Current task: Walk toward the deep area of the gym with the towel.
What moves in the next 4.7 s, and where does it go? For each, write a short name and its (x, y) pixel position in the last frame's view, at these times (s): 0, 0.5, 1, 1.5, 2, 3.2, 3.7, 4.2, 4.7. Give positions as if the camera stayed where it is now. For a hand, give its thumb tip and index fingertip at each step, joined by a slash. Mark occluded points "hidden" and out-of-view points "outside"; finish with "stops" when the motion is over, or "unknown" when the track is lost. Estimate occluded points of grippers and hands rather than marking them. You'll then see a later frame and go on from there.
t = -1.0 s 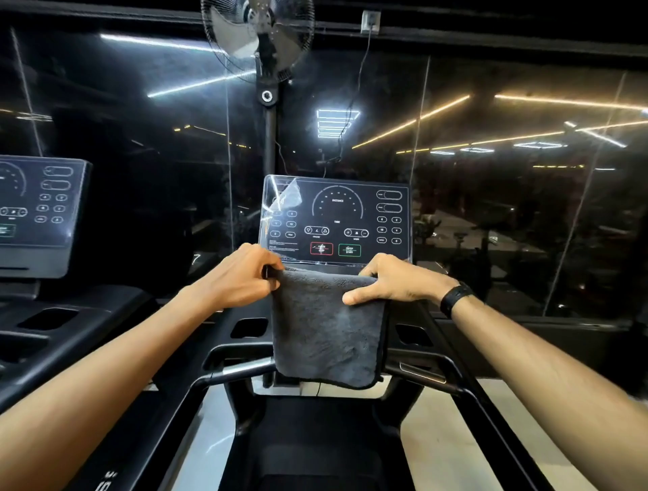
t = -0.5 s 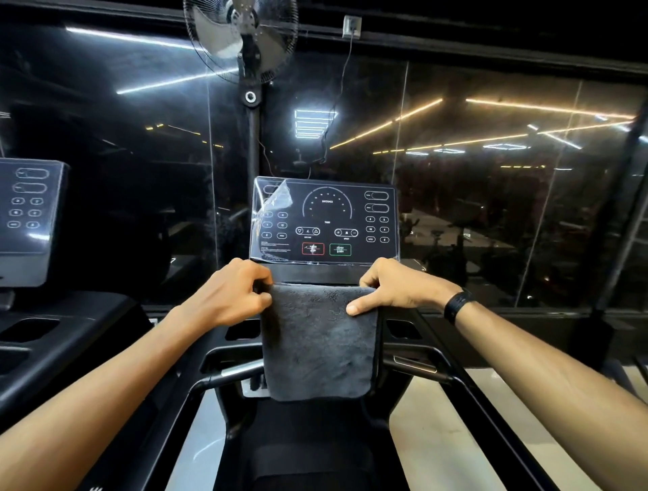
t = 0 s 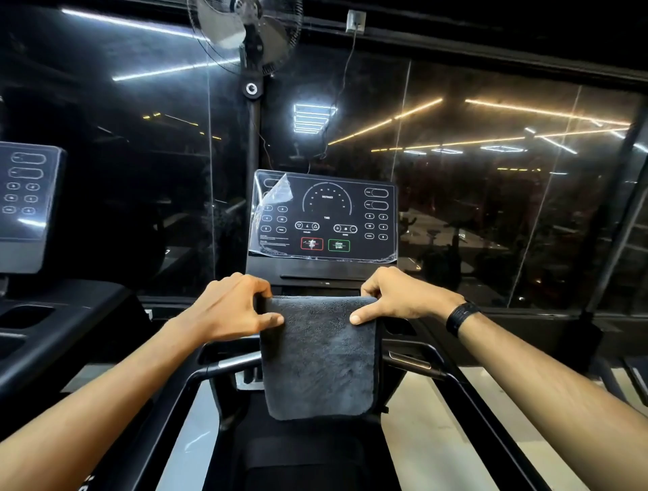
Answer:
dark gray towel: (320, 357) (259, 413) hidden hidden hidden hidden hidden hidden hidden
left hand: (283, 316)/(267, 306) (188, 431)/(158, 429) unknown
right hand: (350, 321)/(385, 309) (276, 373)/(301, 339) unknown

